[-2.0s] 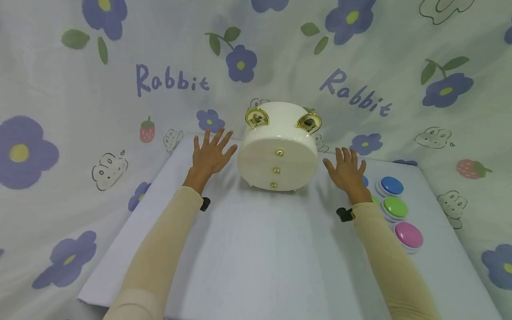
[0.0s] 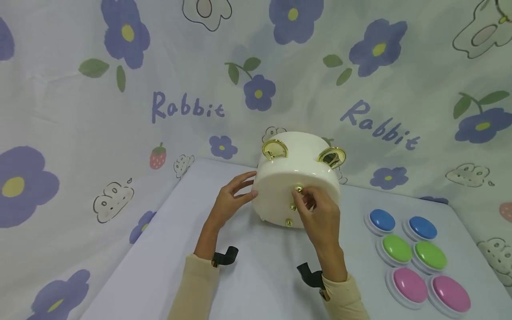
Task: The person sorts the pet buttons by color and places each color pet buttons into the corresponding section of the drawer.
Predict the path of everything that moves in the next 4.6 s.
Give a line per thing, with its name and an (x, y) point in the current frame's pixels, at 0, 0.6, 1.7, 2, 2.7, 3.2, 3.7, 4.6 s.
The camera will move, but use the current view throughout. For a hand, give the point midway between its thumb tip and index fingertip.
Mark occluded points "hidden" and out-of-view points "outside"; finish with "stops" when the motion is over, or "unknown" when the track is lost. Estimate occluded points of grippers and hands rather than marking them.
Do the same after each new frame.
cream arched drawer with gold knob: (298, 185) (299, 185) (297, 190) (297, 191) (297, 194) (296, 195) (296, 198) (296, 201)
right hand: (291, 195) (291, 197) (290, 207) (289, 210) (289, 214) (289, 217) (288, 222) (288, 228)

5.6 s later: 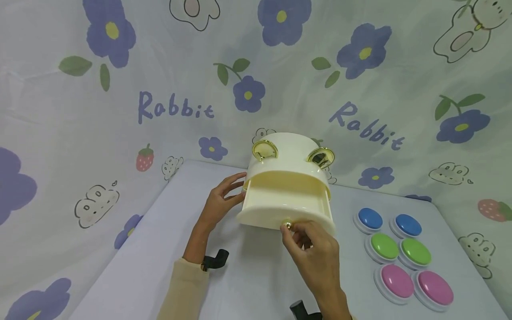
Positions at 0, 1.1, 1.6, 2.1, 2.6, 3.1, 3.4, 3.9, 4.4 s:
pink pet button: (396, 283) (396, 283) (396, 283) (396, 283) (396, 283) (396, 283) (398, 278) (394, 277) (390, 251)
right hand: (278, 234) (277, 237) (277, 239) (276, 246) (314, 257) (385, 270) (392, 280) (391, 280) (385, 254)

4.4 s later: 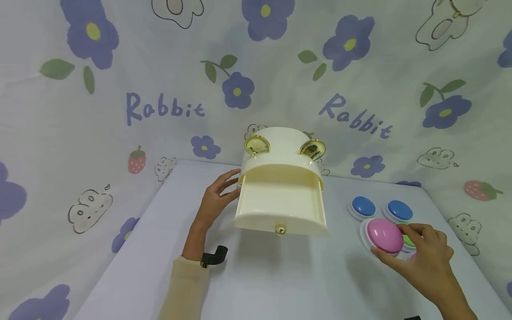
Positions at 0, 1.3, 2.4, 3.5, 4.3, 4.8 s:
pink pet button: (383, 236) (288, 185) (259, 190) (261, 199) stops
right hand: (379, 241) (284, 191) (252, 194) (344, 214) (401, 246) (418, 261)

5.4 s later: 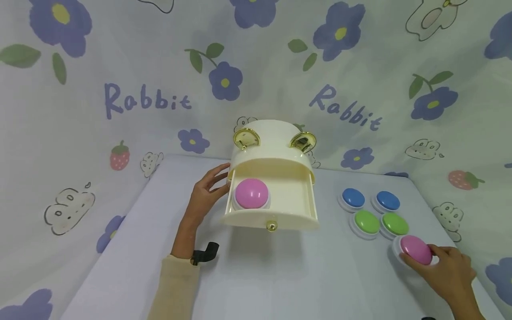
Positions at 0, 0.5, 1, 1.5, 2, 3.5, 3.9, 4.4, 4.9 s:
pink pet button: (414, 252) (393, 231) (368, 210) (333, 194) (303, 190) (290, 186) stops
right hand: (411, 254) (389, 236) (364, 215) (329, 202) (300, 194) (276, 234) (260, 238) (264, 226) (264, 219)

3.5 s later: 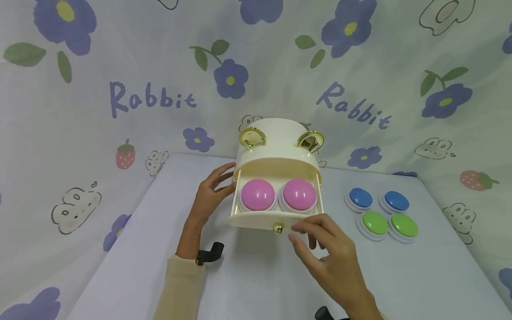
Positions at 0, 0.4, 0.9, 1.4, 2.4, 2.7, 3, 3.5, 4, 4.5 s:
cream arched drawer with gold knob: (278, 206) (278, 206) (281, 200) (280, 195) (280, 182) (280, 179) (279, 175) stops
right hand: (283, 236) (266, 240) (270, 228) (270, 220) (269, 201) (270, 194) (269, 190) (269, 183) (265, 203) (264, 201)

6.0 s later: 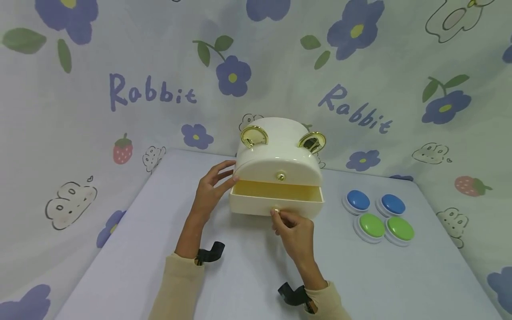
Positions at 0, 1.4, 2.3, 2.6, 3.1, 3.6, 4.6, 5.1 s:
cream rectangular drawer with gold knob: (277, 200) (280, 207) (282, 212) stops
green pet button: (371, 227) (371, 227) (371, 227) (371, 227) (371, 227) (371, 227) (373, 225) (373, 207)
right hand: (263, 217) (266, 234) (269, 242) (269, 245) (273, 249) (342, 235) (371, 228) (369, 213)

